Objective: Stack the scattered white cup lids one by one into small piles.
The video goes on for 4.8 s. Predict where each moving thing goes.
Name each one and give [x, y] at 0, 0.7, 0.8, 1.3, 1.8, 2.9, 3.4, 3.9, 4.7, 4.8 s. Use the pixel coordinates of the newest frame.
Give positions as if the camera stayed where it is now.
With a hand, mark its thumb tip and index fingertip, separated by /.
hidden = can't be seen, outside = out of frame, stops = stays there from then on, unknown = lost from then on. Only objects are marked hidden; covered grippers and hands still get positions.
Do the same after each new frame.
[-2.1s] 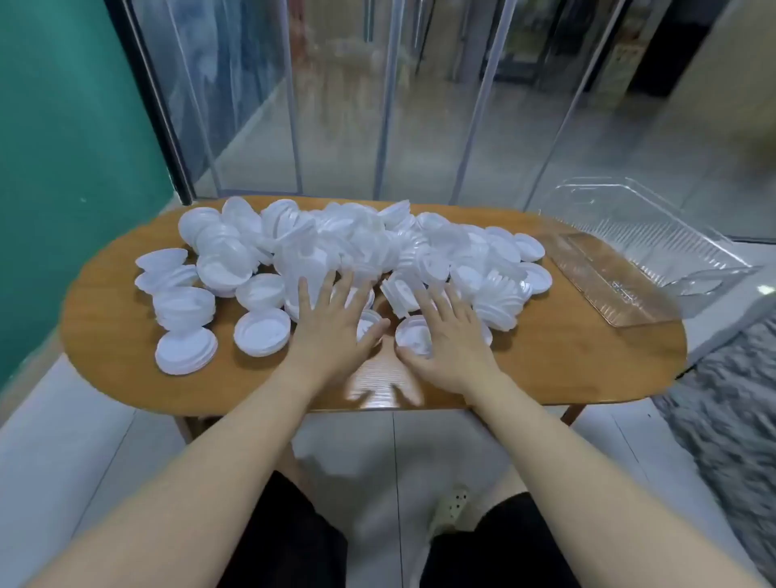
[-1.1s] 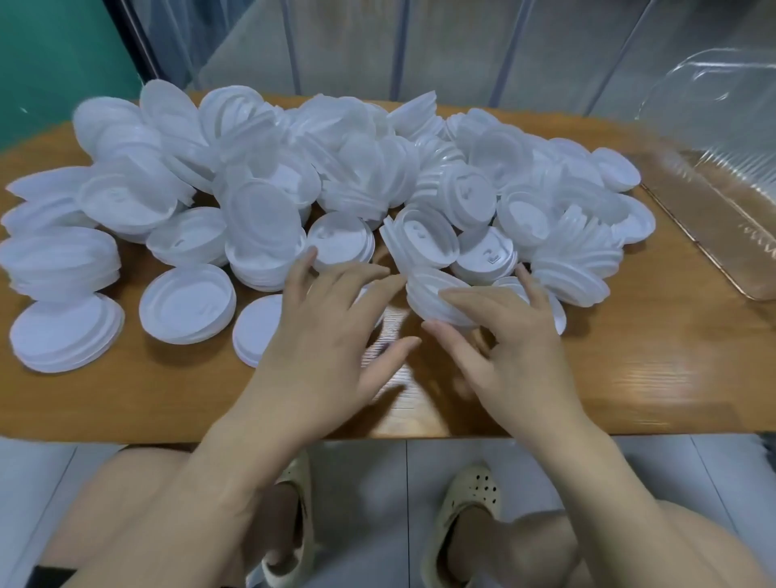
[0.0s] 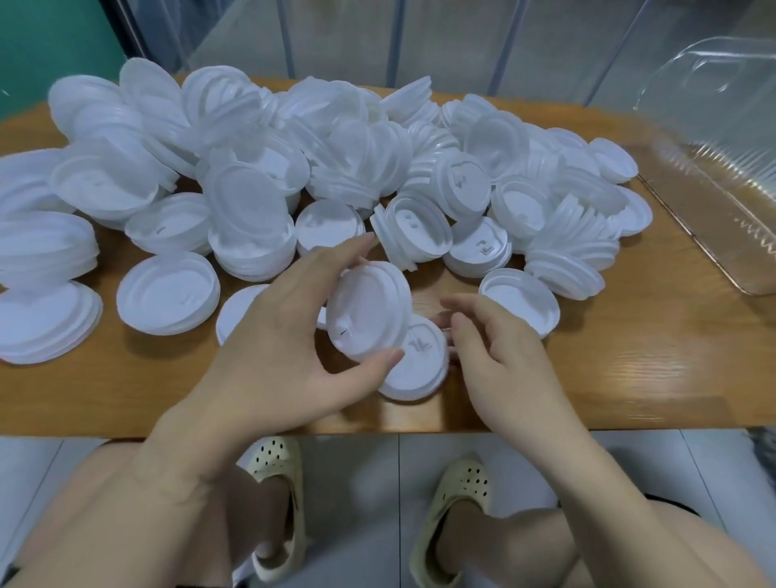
white plastic cup lid: [369, 310] [418, 349] [425, 349] [419, 345] [424, 347] [417, 353] stops
white plastic cup lid: [347, 284] [347, 284] [347, 284] [347, 284] [347, 284] [347, 284] [350, 271] [354, 280] [400, 272] [418, 286]
left hand: [395, 350]/[375, 246] [436, 388]/[423, 309] [443, 388]/[428, 309] [442, 385]/[424, 305] [446, 388]/[426, 302] [337, 329]/[340, 324] [334, 295]/[334, 298] [352, 312]/[351, 320] [372, 296]/[362, 297] [387, 306]/[375, 311]
right hand: [458, 312]/[435, 299] [435, 399]/[439, 303] [438, 403]/[441, 303] [446, 387]/[439, 322] [439, 380]/[435, 320] [465, 328]/[463, 317] [402, 326]/[411, 284] [356, 320]/[378, 261] [384, 328]/[432, 233] [402, 333]/[443, 251]

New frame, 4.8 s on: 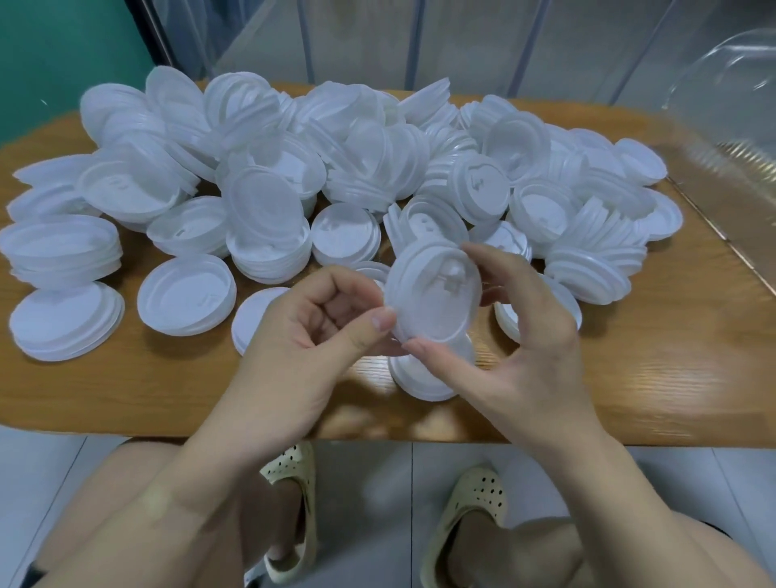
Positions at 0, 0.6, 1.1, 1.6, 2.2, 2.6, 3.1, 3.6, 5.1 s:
white plastic cup lid: [433, 292] [434, 355] [429, 352] [426, 357] [426, 357] hidden hidden hidden hidden
white plastic cup lid: [367, 286] [367, 286] [367, 297] [364, 255] [411, 296] [429, 336] [428, 346] [423, 349] [424, 355]
white plastic cup lid: [266, 321] [266, 321] [266, 321] [266, 321] [266, 321] [266, 321] [266, 321] [266, 321] [378, 335]
left hand: [400, 312]/[388, 317] [363, 344]/[368, 329] [361, 327]/[365, 330] [341, 275]/[344, 275] [365, 290]/[369, 279] [374, 316]/[382, 306] [373, 329]/[386, 321] [361, 332]/[374, 333] [399, 374]/[368, 293]
right hand: [416, 340]/[460, 255] [420, 389]/[436, 317] [414, 388]/[434, 304] [404, 386]/[428, 313] [407, 374]/[473, 256] [411, 382]/[446, 280] [410, 389]/[433, 306] [406, 395]/[431, 303] [385, 384]/[417, 288]

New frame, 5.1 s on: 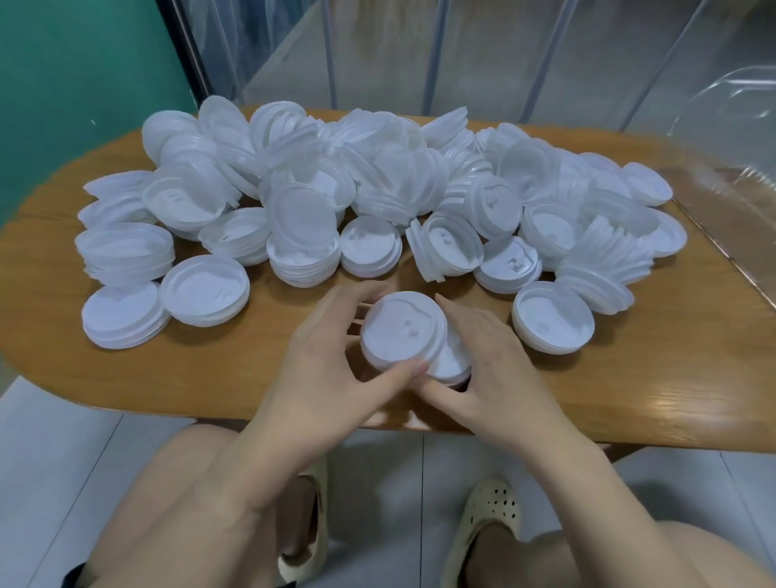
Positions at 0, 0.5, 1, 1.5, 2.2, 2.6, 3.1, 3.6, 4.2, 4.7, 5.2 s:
white plastic cup lid: [404, 331] [436, 343] [443, 342] [442, 341] [443, 340] [443, 340] [443, 340] hidden hidden hidden hidden
white plastic cup lid: [553, 316] [553, 316] [553, 316] [553, 316] [545, 314] [495, 284] [470, 280] [435, 322] [439, 337] stops
white plastic cup lid: hidden hidden hidden hidden [546, 323] [503, 343] [516, 325] [516, 325] [516, 325] [516, 329] [526, 300]
left hand: [420, 367]/[395, 294] [454, 379]/[426, 304] [464, 378]/[440, 304] [461, 380]/[437, 305] [454, 370]/[433, 308] [475, 364]/[435, 273] [501, 355]/[440, 252] [464, 366]/[427, 289] [469, 376]/[437, 301] [463, 377]/[429, 302] [465, 378]/[427, 279]
right hand: [407, 378]/[435, 294] [450, 407]/[476, 291] [453, 391]/[451, 316] [449, 387]/[453, 316] [544, 328]/[545, 340] [524, 291]/[523, 299] [518, 298]/[509, 302] [488, 325]/[483, 332] [489, 337]/[483, 337] [489, 357]/[510, 299] [526, 308]/[521, 282]

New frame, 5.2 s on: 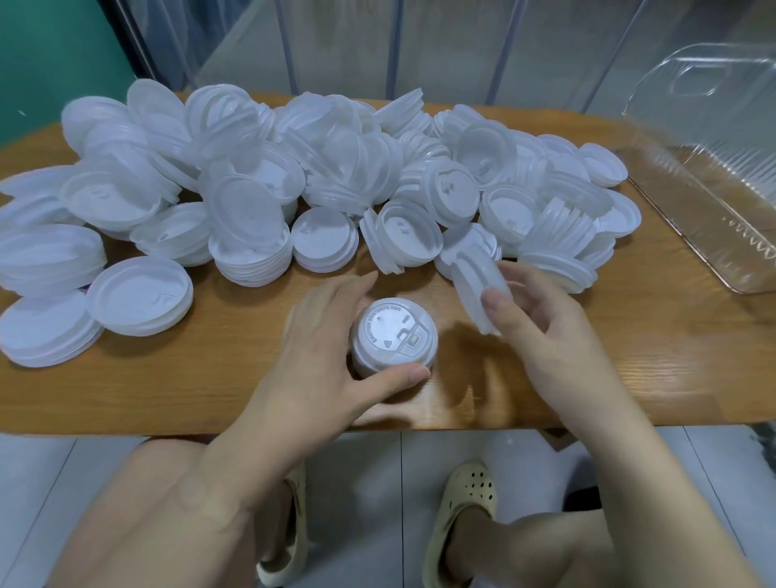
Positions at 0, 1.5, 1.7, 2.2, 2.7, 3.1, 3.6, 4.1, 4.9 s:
white plastic cup lid: [480, 290] [379, 332] stops
white plastic cup lid: [378, 244] [378, 244] [378, 244] [378, 244] [378, 244] [378, 244] [372, 255] [344, 224] [400, 319]
white plastic cup lid: [410, 232] [410, 232] [410, 232] [410, 232] [402, 229] [401, 239] [425, 251] [428, 275] [413, 275]
left hand: [422, 374]/[381, 272] [413, 371]/[384, 286] [412, 374]/[382, 289] [416, 377]/[390, 286] [421, 392]/[387, 274] [350, 322]/[352, 280] [372, 290]/[373, 208] [381, 248]/[344, 152] [376, 428]/[336, 323]
right hand: [480, 299]/[478, 271] [400, 390]/[400, 306] [391, 388]/[396, 305] [394, 381]/[394, 308] [411, 263]/[418, 259] [426, 260]/[424, 268] [443, 278]/[444, 291] [437, 248]/[429, 253] [367, 347]/[398, 268]

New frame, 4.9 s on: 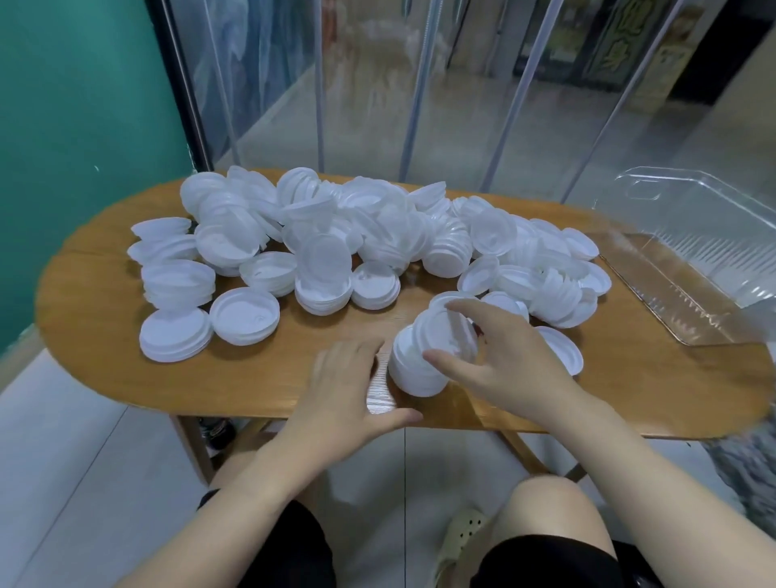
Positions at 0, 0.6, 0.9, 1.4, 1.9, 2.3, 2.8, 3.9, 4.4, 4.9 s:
white plastic cup lid: [445, 336] [424, 347] [425, 348] [423, 342] [423, 342] [423, 342] [423, 342] [423, 342] hidden hidden
white plastic cup lid: [453, 308] [453, 308] [453, 308] [453, 308] [449, 301] [458, 298] [470, 293] [488, 325] [417, 343] [418, 344]
left hand: [423, 417]/[391, 342] [438, 392]/[414, 342] [439, 390]/[414, 344] [444, 389]/[412, 338] [448, 380]/[409, 315] [440, 372]/[413, 322] [436, 372]/[408, 323] [439, 376]/[408, 325] [421, 377]/[410, 326] [424, 374]/[411, 321]
right hand: [425, 351]/[442, 303] [408, 364]/[421, 310] [413, 368]/[425, 311] [471, 322]/[471, 309] [459, 328]/[455, 328] [472, 317]/[469, 319] [483, 307]/[479, 304] [462, 350]/[495, 309] [399, 371]/[425, 307] [399, 369]/[424, 308]

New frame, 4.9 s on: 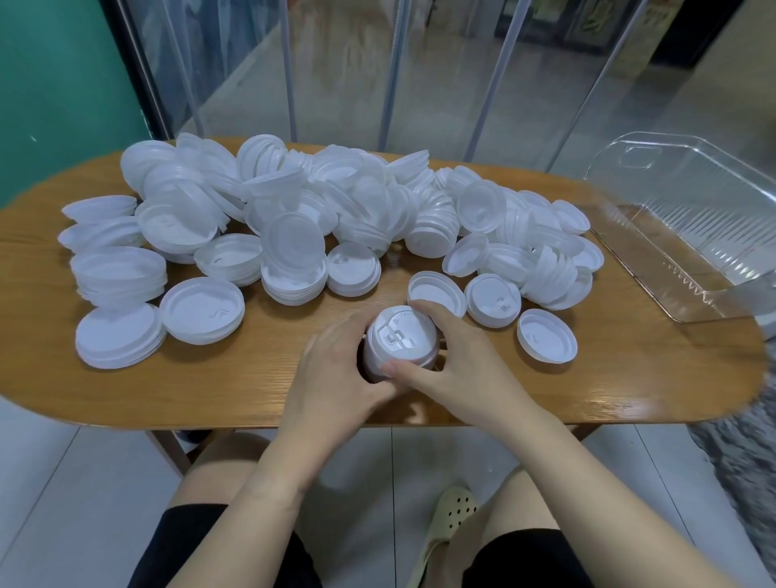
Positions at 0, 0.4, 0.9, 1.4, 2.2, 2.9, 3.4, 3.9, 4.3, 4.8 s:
white plastic cup lid: [436, 296] [436, 296] [433, 294] [450, 286] [428, 328] [401, 332] [402, 333] [400, 333] stops
white plastic cup lid: hidden hidden hidden [435, 308] [435, 308] [435, 308] [435, 308] [435, 308] [435, 312] [447, 287]
left hand: [410, 371]/[394, 311] [429, 378]/[393, 311] [424, 367]/[393, 314] [425, 370]/[391, 314] [427, 371]/[394, 314] [426, 376]/[394, 309] [418, 376]/[394, 323] [424, 375]/[397, 327] [424, 377]/[381, 324] [422, 373]/[378, 324]
right hand: [382, 366]/[408, 295] [420, 332]/[431, 292] [438, 323]/[439, 321] [456, 293]/[456, 302] [437, 304]/[437, 292] [419, 310]/[412, 306] [381, 361]/[406, 296] [383, 367]/[401, 297] [446, 340]/[443, 311] [463, 291]/[455, 287]

